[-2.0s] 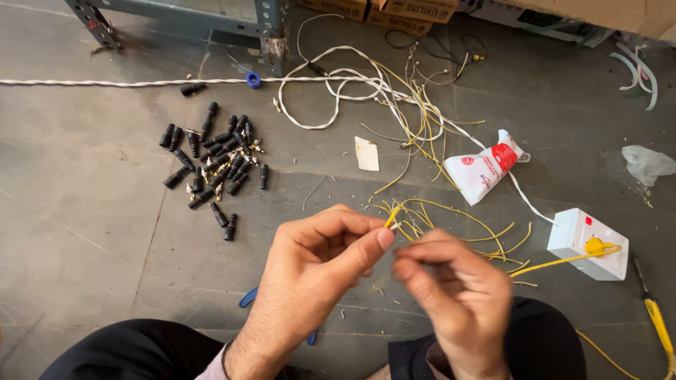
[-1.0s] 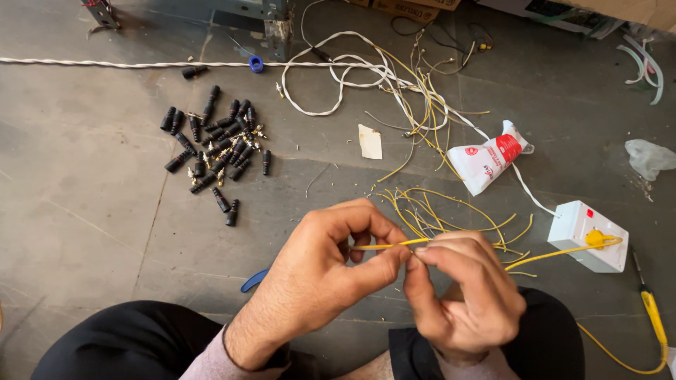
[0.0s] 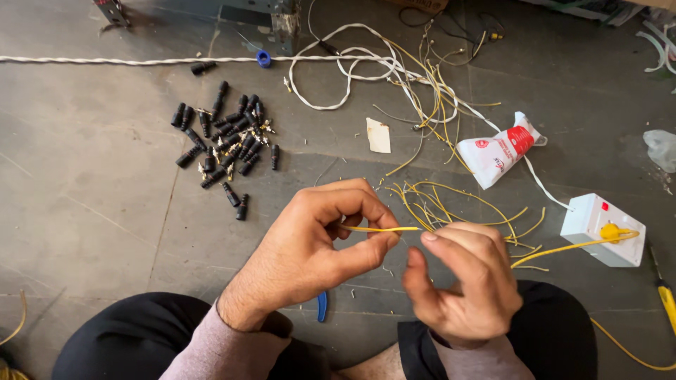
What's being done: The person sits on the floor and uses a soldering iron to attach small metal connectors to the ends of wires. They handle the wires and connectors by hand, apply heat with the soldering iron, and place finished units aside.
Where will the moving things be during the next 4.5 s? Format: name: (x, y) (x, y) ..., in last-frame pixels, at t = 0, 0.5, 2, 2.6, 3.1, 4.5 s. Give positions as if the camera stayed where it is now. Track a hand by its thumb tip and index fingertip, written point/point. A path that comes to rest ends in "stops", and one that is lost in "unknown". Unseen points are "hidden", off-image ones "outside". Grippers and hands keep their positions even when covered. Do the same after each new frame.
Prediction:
short yellow wire: (380, 229) (380, 231) (354, 200) (278, 118) (325, 130) (352, 158)
small white card with brown flux stain: (378, 135) (378, 135) (378, 135) (381, 131) (389, 150) (369, 183)
left hand: (388, 244)/(388, 238) (379, 247)/(384, 236) (352, 206)/(348, 196) (283, 130)/(283, 129) (314, 144)/(320, 146) (350, 167)/(340, 165)
right hand: (415, 243)/(435, 236) (403, 242)/(411, 237) (411, 206)/(398, 210) (375, 147)/(393, 146) (402, 172)/(397, 172) (389, 210)/(395, 202)

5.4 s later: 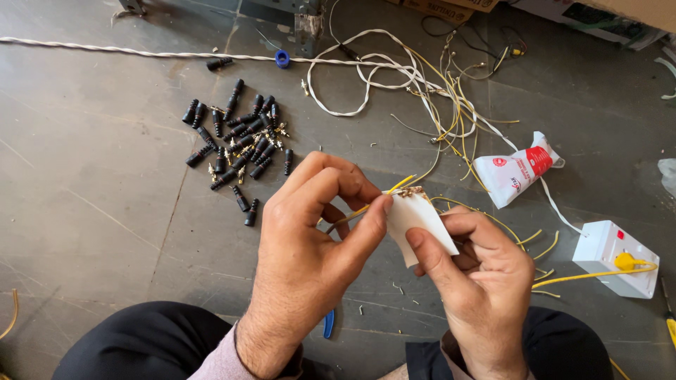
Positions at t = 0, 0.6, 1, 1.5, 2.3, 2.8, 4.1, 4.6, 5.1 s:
short yellow wire: (387, 193) (367, 206) (364, 209) (362, 209) (364, 209) (357, 213) (393, 198) (399, 203) (400, 208)
left hand: (386, 201)/(370, 197) (383, 202)/(366, 196) (386, 201)/(368, 198) (381, 201)/(364, 197) (383, 205)/(365, 200) (378, 208)/(362, 200) (389, 212)/(376, 205) (391, 214)/(378, 208) (392, 220)/(378, 216)
right hand: (417, 237)/(422, 234) (418, 234)/(425, 230) (414, 235)/(422, 232) (416, 234)/(422, 230) (432, 230)/(425, 228) (428, 229)/(425, 230) (431, 225)/(420, 219) (430, 221)/(417, 223) (424, 221)/(412, 217)

